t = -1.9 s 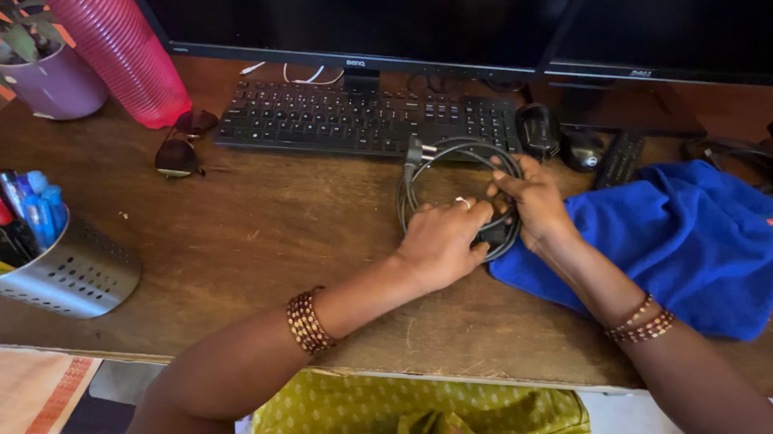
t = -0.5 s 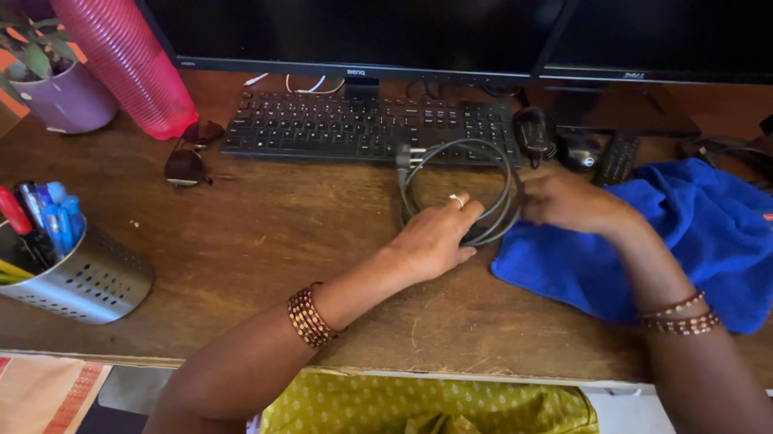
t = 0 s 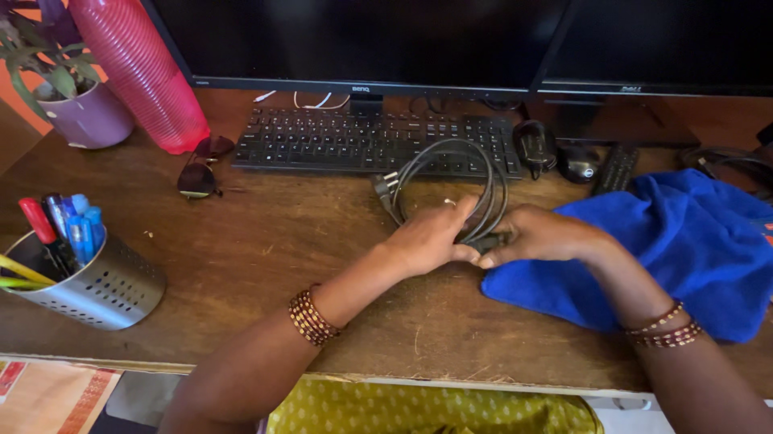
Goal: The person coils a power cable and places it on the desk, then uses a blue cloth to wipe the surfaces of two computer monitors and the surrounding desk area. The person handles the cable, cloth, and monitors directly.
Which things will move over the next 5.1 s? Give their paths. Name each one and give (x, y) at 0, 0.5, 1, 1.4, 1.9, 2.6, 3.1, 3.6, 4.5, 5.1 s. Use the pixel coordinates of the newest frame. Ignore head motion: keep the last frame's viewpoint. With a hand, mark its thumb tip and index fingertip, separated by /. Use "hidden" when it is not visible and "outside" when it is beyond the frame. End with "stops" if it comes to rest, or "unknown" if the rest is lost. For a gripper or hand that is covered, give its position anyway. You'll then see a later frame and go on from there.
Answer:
coiled black power cable with plug: (447, 195) (448, 209) (450, 199) (435, 198) (458, 207) (452, 197) (450, 203) (462, 217) (466, 219) (466, 222)
left hand: (477, 259)/(476, 206) (461, 272)/(472, 209) (473, 244)/(474, 219) (486, 246)/(470, 222) (449, 179)/(438, 137) (411, 169)/(410, 179) (408, 174)/(401, 179) (444, 171)/(440, 183) (448, 200)/(430, 194) (441, 187)/(438, 169)
right hand: (488, 269)/(487, 256) (515, 269)/(498, 250) (518, 231)/(503, 204) (485, 199)/(480, 184) (506, 199)/(500, 171) (520, 171)/(511, 159) (495, 186)/(502, 155) (475, 207)/(462, 171) (501, 183)/(501, 181) (493, 212)/(499, 183)

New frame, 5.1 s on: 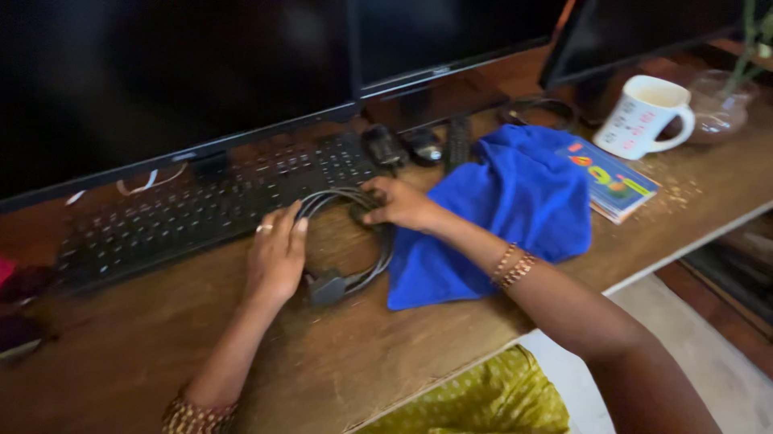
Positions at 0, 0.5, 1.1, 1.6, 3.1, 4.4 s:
coiled black power cable with plug: (344, 241) (338, 243) (339, 245) (327, 249) (360, 246) (729, 99)
left hand: (301, 222)/(293, 203) (303, 220)/(286, 195) (299, 217)/(278, 190) (290, 216)/(268, 185) (278, 215)/(267, 191) (685, 282)/(685, 253)
right hand: (366, 221)/(363, 190) (363, 207)/(362, 188) (371, 233)/(356, 215) (368, 297)/(353, 278) (379, 226)/(344, 189) (721, 116)/(724, 93)

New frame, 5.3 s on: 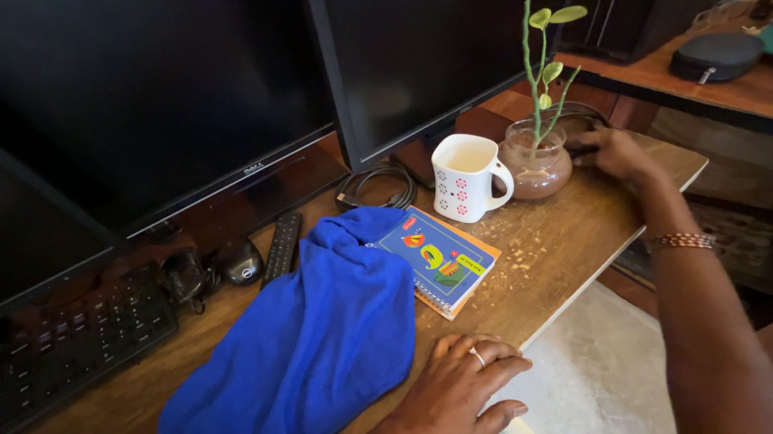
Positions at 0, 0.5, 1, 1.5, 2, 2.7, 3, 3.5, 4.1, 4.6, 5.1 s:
blue cloth: (314, 332) (314, 332) (314, 332) (314, 332) (239, 379) (341, 50) (314, 82) (420, 136) (355, 133) (398, 46) (446, 116)
left hand: (519, 417)/(524, 365) (526, 417)/(530, 366) (511, 419)/(525, 365) (445, 336)/(413, 276) (254, 357)/(275, 324) (296, 122)/(313, 119) (330, 131)/(359, 127) (314, 108)/(352, 116) (303, 93)/(341, 95) (315, 97)/(337, 94) (316, 94)/(342, 99)
right hand: (578, 164)/(567, 144) (600, 139)/(620, 123) (601, 138)/(636, 114) (581, 224)/(584, 220) (345, 372)/(354, 273) (364, 37)/outside (309, 107)/(307, 53) (419, 128)/(435, 113) (330, 131)/(362, 98) outside (442, 91)/(481, 83)

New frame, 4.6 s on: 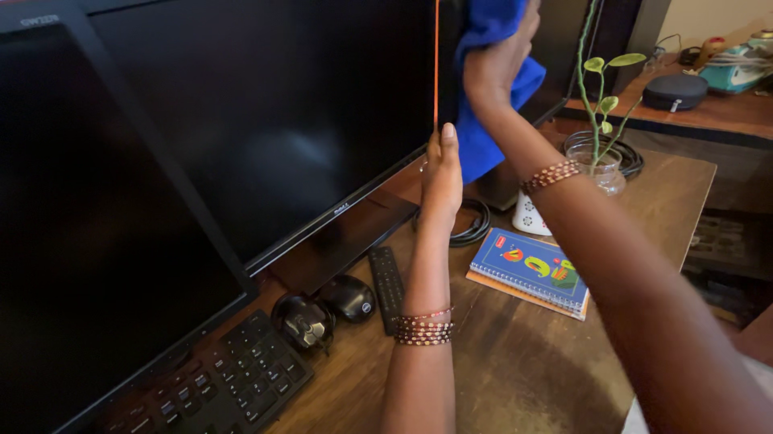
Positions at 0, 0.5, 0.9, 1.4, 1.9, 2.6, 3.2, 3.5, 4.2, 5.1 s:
blue cloth: (495, 84) (502, 144) (476, 143) (466, 188) (467, 202) (477, 171) (440, 198) (426, 220) (415, 274) (437, 268)
left hand: (447, 127)/(440, 127) (444, 125)/(443, 131) (441, 128)/(450, 132) (437, 127)/(444, 135) (442, 130)/(445, 139) (450, 109)/(457, 121) (420, 153)/(389, 133) (325, 169)/(298, 147) (326, 252)/(323, 206) (326, 220)/(294, 207)
right hand: (490, 33)/outside (501, 123)/(534, 114) (450, 148)/(486, 128) (454, 192)/(454, 167) (468, 193)/(463, 186) (485, 170)/(481, 151) (435, 210)/(437, 196) (408, 232)/(402, 209) (378, 298)/(377, 282) (417, 283)/(409, 261)

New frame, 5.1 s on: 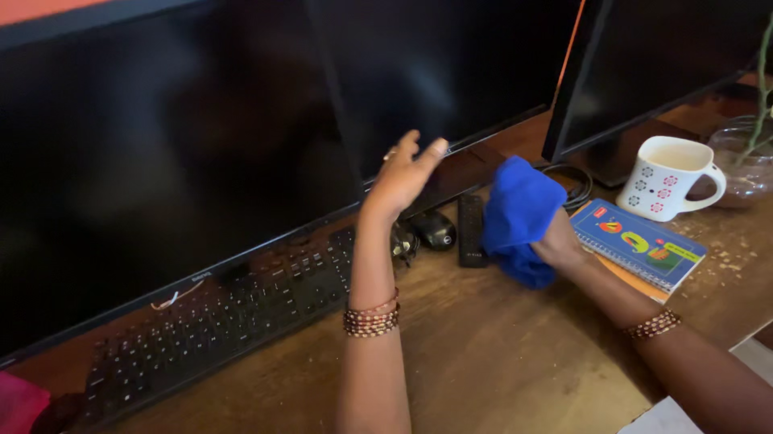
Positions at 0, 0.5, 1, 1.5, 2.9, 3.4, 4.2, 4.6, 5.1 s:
blue cloth: (522, 217) (533, 211) (529, 229) (528, 231) (486, 194) (482, 184) (460, 189) (480, 193) (500, 186)
left hand: (442, 142)/(413, 132) (463, 195)/(451, 186) (460, 231)/(445, 222) (472, 260)/(470, 207) (440, 213)/(431, 216) (446, 214)/(427, 207) stops
right hand: (505, 213)/(503, 193) (535, 205)/(530, 188) (526, 210)/(526, 193) (527, 209)/(531, 193) (458, 176)/(457, 170) (432, 154)/(436, 131) (401, 193)/(403, 186) (419, 176)/(424, 159) (473, 142)/(491, 131)

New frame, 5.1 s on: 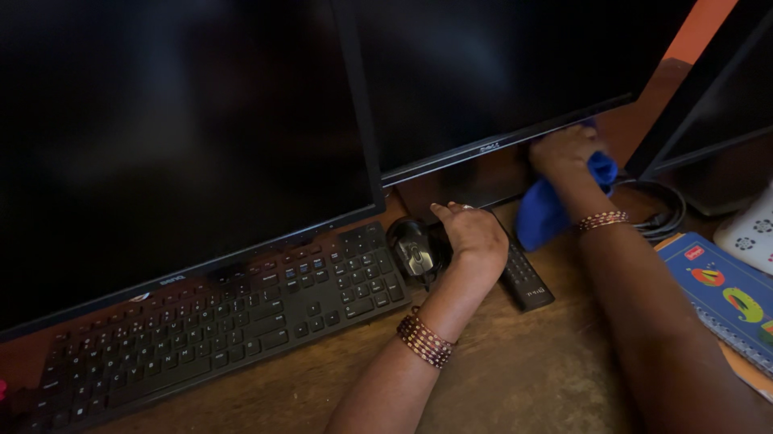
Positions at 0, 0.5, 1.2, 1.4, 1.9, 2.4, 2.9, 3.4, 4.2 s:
blue cloth: (562, 195) (546, 193) (493, 180) (491, 177) (504, 178) (571, 222) (502, 80) (511, 90) outside
left hand: (489, 233)/(467, 210) (489, 238)/(468, 213) (489, 233)/(464, 219) (488, 230)/(467, 224) (484, 227)/(464, 212) (482, 219)/(469, 214) (476, 163)/(469, 162) (419, 161)/(420, 160) (401, 157)/(407, 168)
right hand: (537, 136)/(562, 124) (486, 151)/(485, 138) (431, 196)/(399, 196) (439, 199)/(404, 198) (426, 178)/(415, 164) (515, 187)/(491, 182) (486, 100)/(478, 69) (484, 128)/(487, 99) outside

